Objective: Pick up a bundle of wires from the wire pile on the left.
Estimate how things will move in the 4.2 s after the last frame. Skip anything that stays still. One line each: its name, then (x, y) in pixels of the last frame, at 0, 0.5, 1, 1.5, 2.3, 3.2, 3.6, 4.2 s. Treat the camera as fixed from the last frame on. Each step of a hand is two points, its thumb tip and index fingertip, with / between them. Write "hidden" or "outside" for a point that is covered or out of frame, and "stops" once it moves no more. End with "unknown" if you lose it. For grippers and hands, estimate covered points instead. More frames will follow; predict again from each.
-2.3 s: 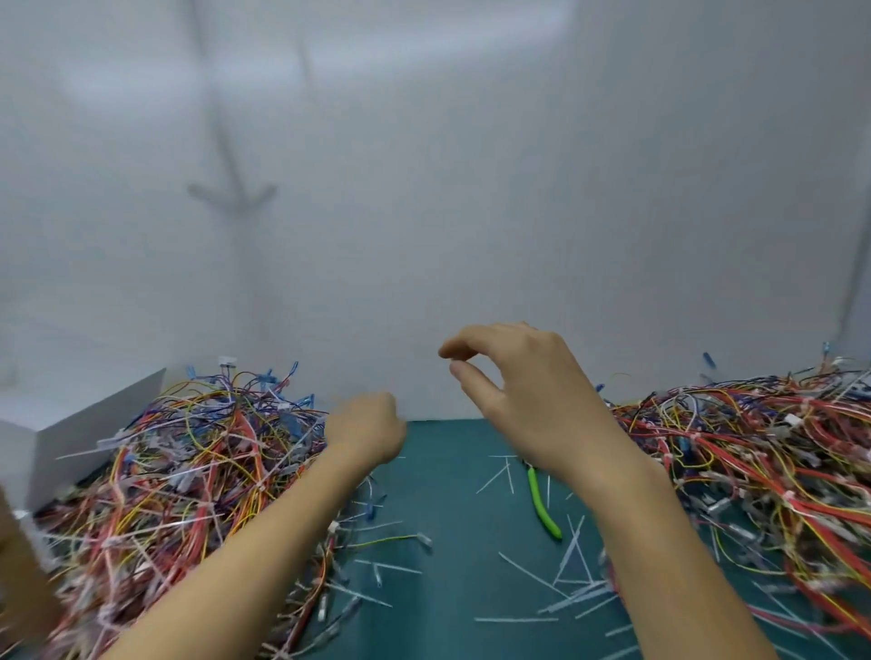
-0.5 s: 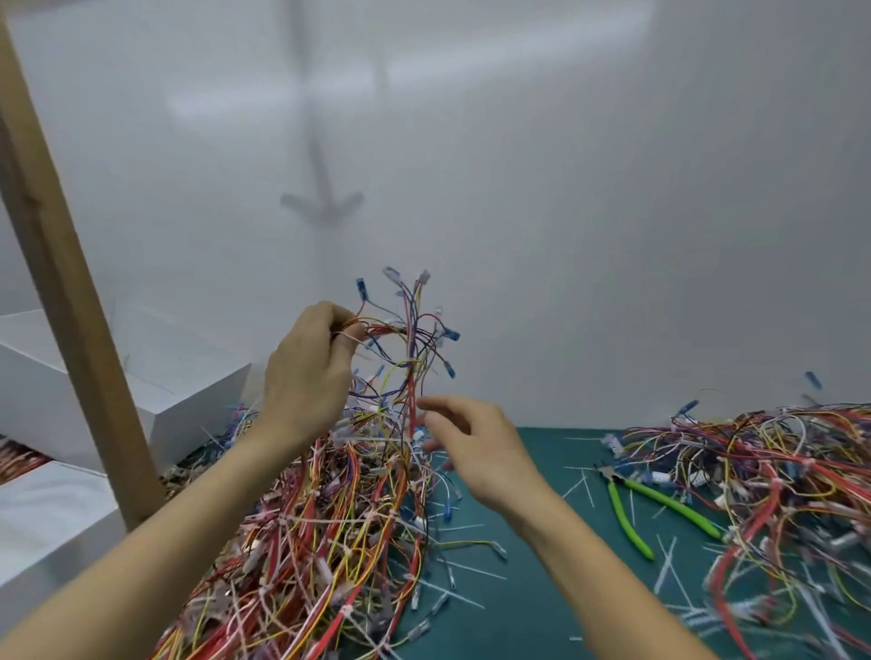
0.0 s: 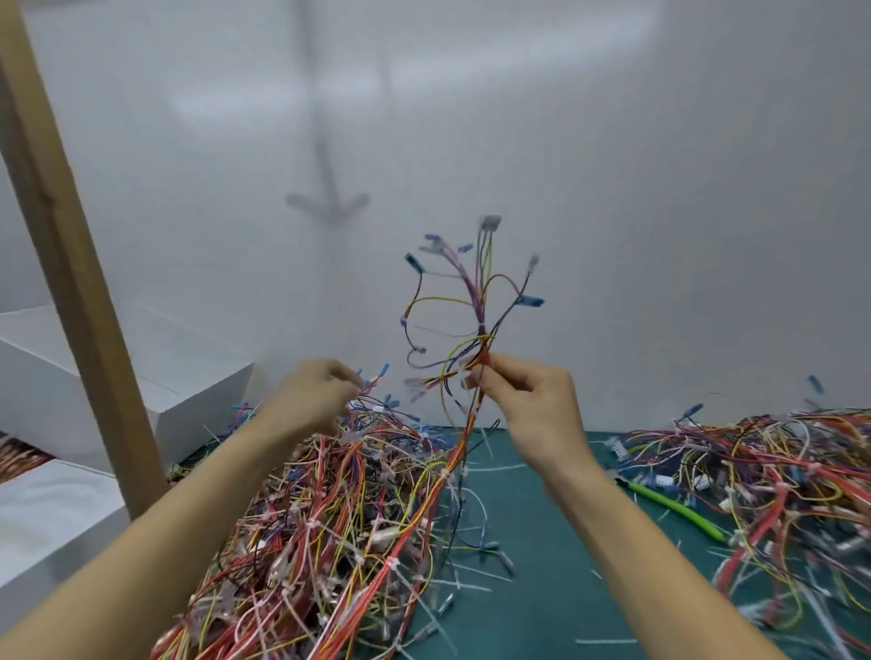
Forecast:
multicolored wire harness: (474, 406) (598, 366) (639, 370) (626, 384) (630, 396) (578, 382) (575, 370) (585, 377)
left hand: (353, 383)/(362, 386) (326, 411)/(330, 396) (378, 431)/(371, 385) (464, 496)/(456, 456) (516, 390)/(530, 393) (559, 324)/(564, 319) (565, 329)/(565, 327) (582, 339)/(584, 327)
right hand: (472, 370)/(461, 360) (602, 290)/(582, 286) (627, 309)/(617, 297) (610, 327)/(606, 320) (615, 348)/(609, 343) (569, 358)/(555, 346) (576, 354)/(551, 358) (606, 340)/(594, 336)

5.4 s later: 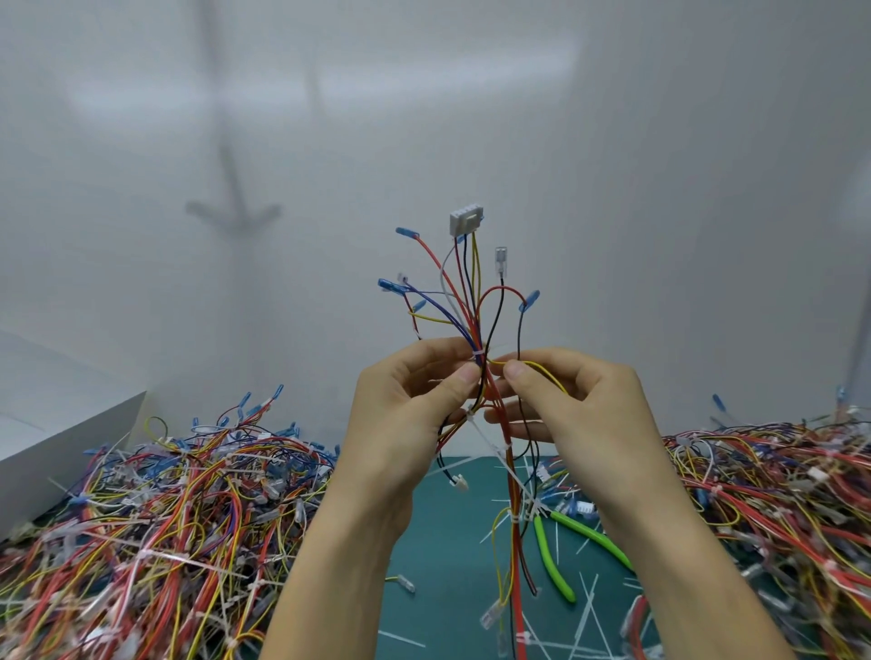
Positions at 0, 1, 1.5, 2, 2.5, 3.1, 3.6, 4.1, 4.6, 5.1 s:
multicolored wire harness: (497, 406) (532, 382) (526, 384) (527, 382) (536, 384) (536, 379) (521, 374) (444, 393) (442, 380) (427, 380)
left hand: (474, 371)/(484, 350) (450, 364)/(427, 344) (456, 382)/(466, 381) (450, 360)/(447, 361) (477, 427)/(460, 372) (498, 437)/(479, 428) (490, 439)/(502, 422) (447, 403)/(458, 365) (448, 391)/(458, 349) (430, 387)/(443, 349)
right hand: (510, 363)/(492, 366) (535, 361)/(527, 349) (528, 361)/(521, 351) (533, 360)/(526, 350) (542, 353)/(538, 351) (555, 344)/(552, 339) (542, 354)/(534, 342) (490, 415)/(487, 382) (464, 426)/(472, 421) (490, 394)/(478, 396)

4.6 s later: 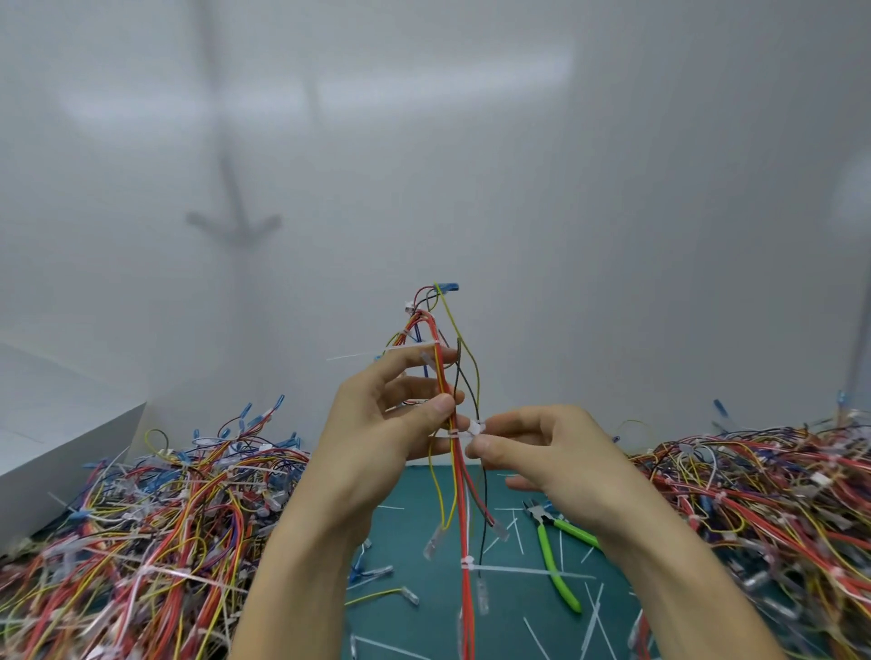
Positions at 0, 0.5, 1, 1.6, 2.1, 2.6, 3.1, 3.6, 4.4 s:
multicolored wire harness: (445, 391) (430, 391) (433, 389) (441, 397) (449, 397) (482, 397) (548, 403) (572, 385) (567, 371)
left hand: (451, 401)/(461, 359) (432, 397)/(445, 359) (438, 394)/(454, 363) (442, 398)/(450, 374) (450, 395)/(454, 367) (476, 384)/(477, 346) (523, 481)/(501, 448) (484, 523)/(466, 534) (414, 392)/(439, 406)
right hand: (467, 436)/(475, 431) (492, 404)/(481, 406) (489, 415)/(475, 406) (486, 419)/(474, 412) (486, 416)/(472, 415) (473, 419)/(460, 414) (551, 364)/(543, 365) (588, 346)/(580, 340) (595, 342)/(576, 343)

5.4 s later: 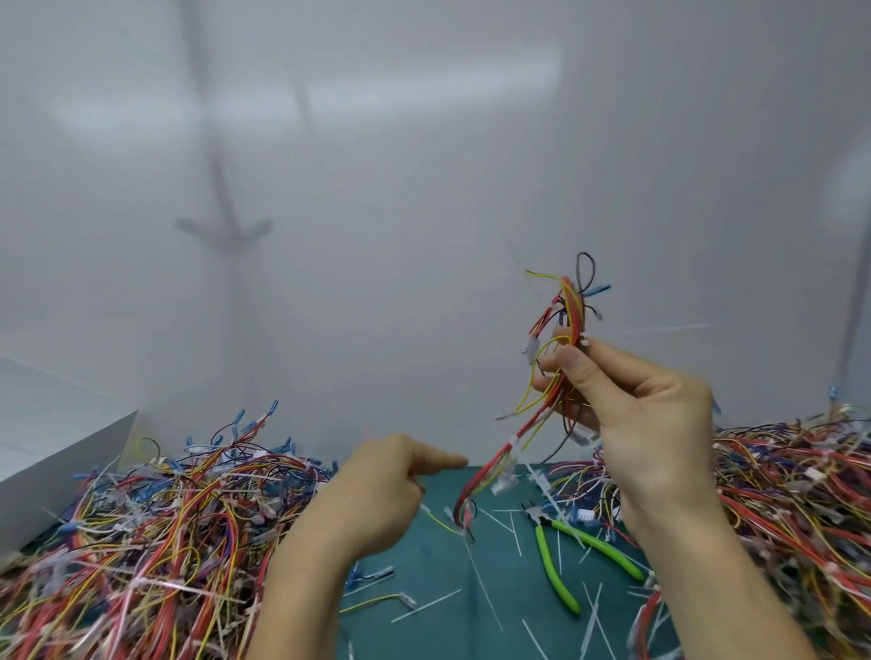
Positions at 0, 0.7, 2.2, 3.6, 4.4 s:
multicolored wire harness: (555, 385) (448, 437) (556, 380) (573, 375) (582, 373)
left hand: (406, 475)/(470, 453) (441, 391)/(450, 375) (496, 528)/(486, 536) (449, 466)/(436, 502) (426, 531)/(427, 528)
right hand: (561, 348)/(552, 346) (448, 471)/(435, 447) (566, 344)/(548, 334) (591, 333)/(578, 325) (600, 333)/(585, 324)

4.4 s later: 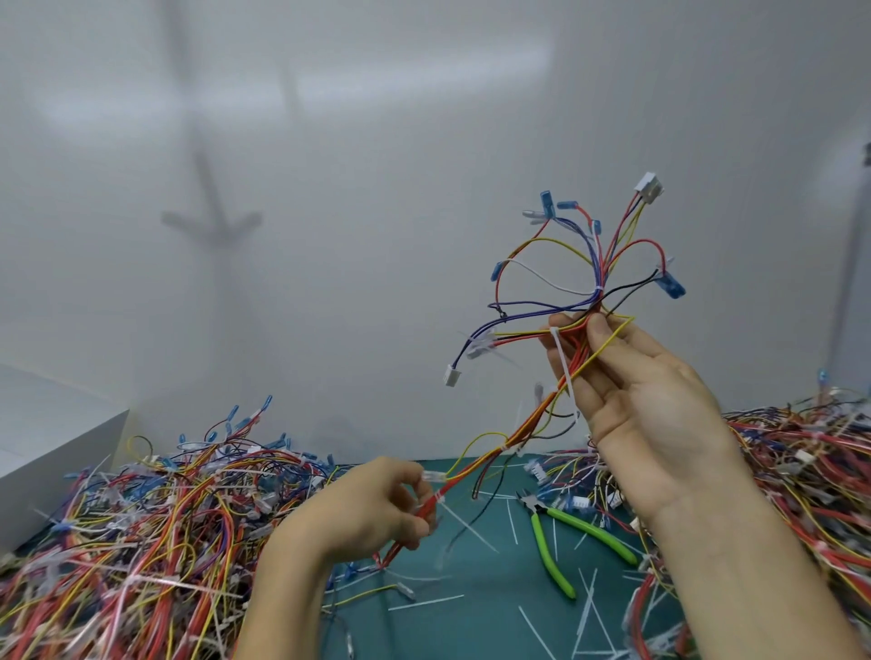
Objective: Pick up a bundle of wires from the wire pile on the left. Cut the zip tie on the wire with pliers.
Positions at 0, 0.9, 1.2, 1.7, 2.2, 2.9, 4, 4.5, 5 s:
multicolored wire harness: (574, 361) (564, 360) (562, 363) (569, 366) (500, 407) (448, 427) (425, 438) (417, 434) (417, 426)
green-handled cutting pliers: (554, 528) (554, 528) (554, 528) (554, 528) (554, 528) (554, 528) (515, 468) (531, 373) (484, 417)
left hand: (422, 522)/(423, 519) (386, 402)/(405, 392) (391, 400)/(408, 385) (407, 451)/(441, 432) (408, 356)/(442, 340) (441, 342)/(429, 390) (385, 397)/(415, 390) (389, 375)/(406, 371) (378, 360)/(399, 346)
right hand: (591, 320)/(576, 311) (599, 322)/(589, 311) (598, 321)/(586, 313) (596, 316)/(584, 308) (498, 373)/(490, 366) (497, 419)/(473, 414) (514, 472)/(514, 482) (535, 361)/(510, 366) (468, 417)/(476, 444)

